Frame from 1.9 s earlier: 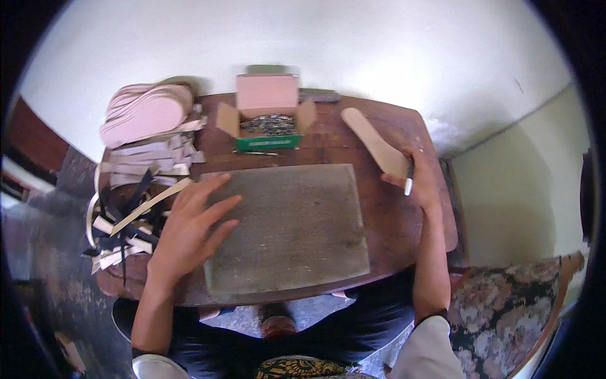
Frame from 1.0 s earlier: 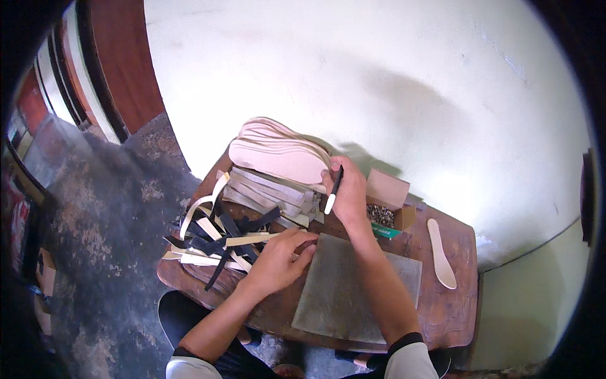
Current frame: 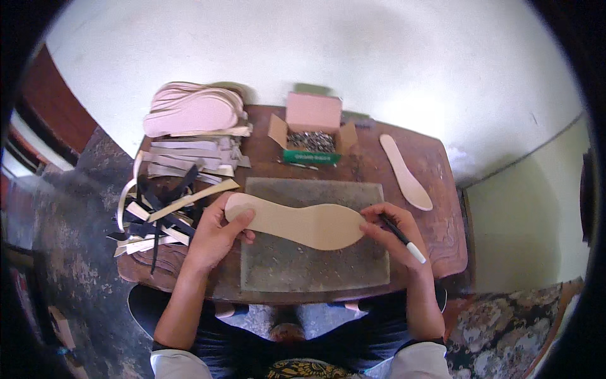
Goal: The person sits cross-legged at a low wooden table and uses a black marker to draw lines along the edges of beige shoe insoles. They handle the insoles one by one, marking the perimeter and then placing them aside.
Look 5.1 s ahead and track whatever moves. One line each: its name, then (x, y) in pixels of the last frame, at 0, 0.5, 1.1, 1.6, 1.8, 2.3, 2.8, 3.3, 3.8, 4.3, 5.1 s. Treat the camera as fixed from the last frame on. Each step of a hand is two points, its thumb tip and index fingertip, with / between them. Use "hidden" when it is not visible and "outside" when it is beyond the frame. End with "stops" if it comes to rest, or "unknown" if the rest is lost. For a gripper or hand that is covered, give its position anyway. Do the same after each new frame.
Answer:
black marker with white cap: (401, 238) (381, 247) (375, 252) (378, 248) (378, 248) (378, 248) (378, 247) (378, 248) (378, 247) (381, 245) (374, 252)
beige shoe insole: (295, 224) (302, 235) (307, 250) stops
left hand: (250, 210)/(250, 200) (254, 237)/(251, 200) (298, 278)/(302, 247) stops
right hand: (367, 224)/(365, 213) (347, 234)/(349, 226) (342, 237)/(347, 231) (341, 236)/(351, 234) (341, 236)/(352, 233) (343, 237)/(352, 234) (343, 236)/(353, 236) (343, 236)/(353, 235) (343, 237)/(352, 234) (344, 235)/(353, 232) (338, 240)/(346, 237)

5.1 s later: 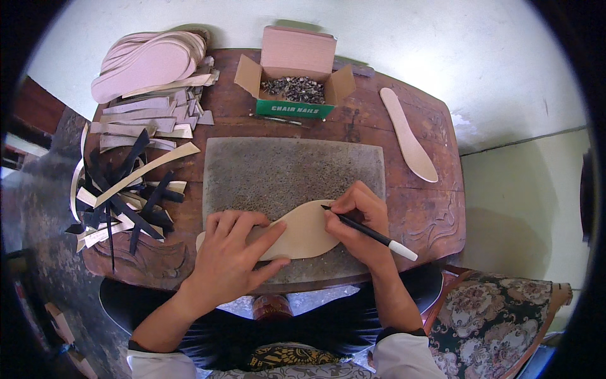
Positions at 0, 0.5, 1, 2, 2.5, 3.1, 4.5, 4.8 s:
black marker with white cap: (370, 233) (369, 231) (369, 231) (368, 231) (402, 219) (365, 235) (359, 235) (359, 234)
right hand: (326, 215)/(337, 212) (327, 213)/(338, 211) (327, 213)/(338, 210) (327, 213)/(336, 210) (349, 203)/(360, 199) (323, 220)/(332, 215) stops

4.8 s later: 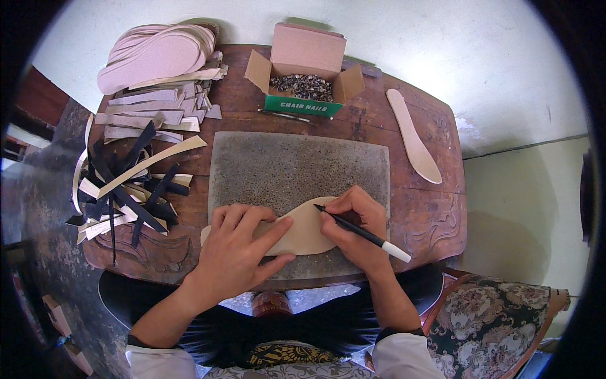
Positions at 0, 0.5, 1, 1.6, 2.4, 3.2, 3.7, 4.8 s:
black marker with white cap: (364, 232) (363, 233) (363, 233) (362, 232) (377, 241) (359, 236) stops

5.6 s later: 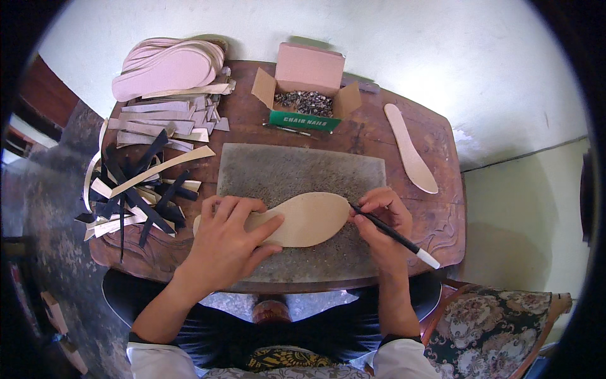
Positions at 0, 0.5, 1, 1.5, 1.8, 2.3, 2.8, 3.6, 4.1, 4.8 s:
black marker with white cap: (394, 235) (372, 249) (356, 250) (352, 253) (351, 253) (352, 253) (352, 253) (351, 253) (351, 253) (366, 244)
beige shoe insole: (286, 224) (281, 212) stops
right hand: (351, 217)/(362, 207) (333, 234)/(340, 225) (312, 245)/(322, 238) (310, 246)/(319, 240) (308, 246)/(319, 239) (310, 246)/(319, 240) (309, 246)/(319, 240) (308, 247)/(318, 240) (310, 247)/(318, 240) (321, 241)/(331, 235)

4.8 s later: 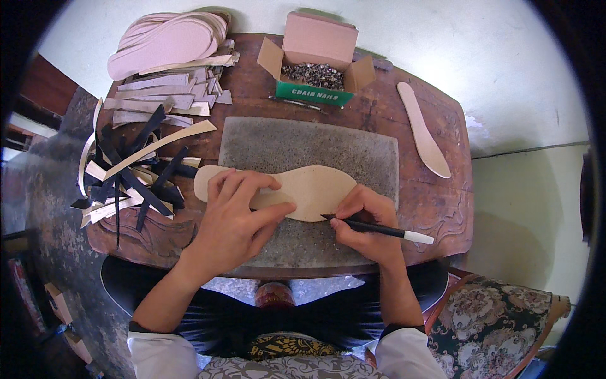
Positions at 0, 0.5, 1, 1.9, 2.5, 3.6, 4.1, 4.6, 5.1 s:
right hand: (329, 223)/(341, 217) (327, 226)/(336, 221) (326, 228)/(336, 220) (326, 227)/(334, 221) (338, 214)/(347, 206) (332, 229)/(344, 222) stops

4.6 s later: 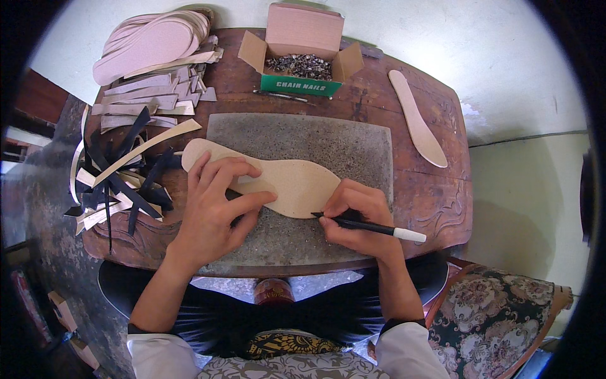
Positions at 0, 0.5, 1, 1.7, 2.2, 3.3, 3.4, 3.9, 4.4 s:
black marker with white cap: (369, 226) (369, 226) (380, 223) (379, 225) (378, 225) (377, 226) (382, 219) (362, 227) (399, 225)
beige shoe insole: (268, 180) (268, 179) (268, 180) (267, 179) (268, 179) (268, 180) (268, 180) (269, 180) (326, 180)
left hand: (250, 212)/(267, 199) (248, 212)/(267, 199) (249, 212)/(268, 199) (250, 212)/(269, 199) (249, 211)/(268, 198) (249, 212)/(268, 199) (249, 212)/(267, 199) (236, 198)/(247, 148) (255, 191)/(273, 141)
right hand: (323, 223)/(334, 217) (323, 222)/(334, 217) (333, 221)/(344, 214) (332, 222)/(345, 216) (332, 223)/(344, 215) (331, 223)/(342, 217) (332, 218)/(344, 211) (321, 220)/(335, 166) (364, 226)/(385, 180)

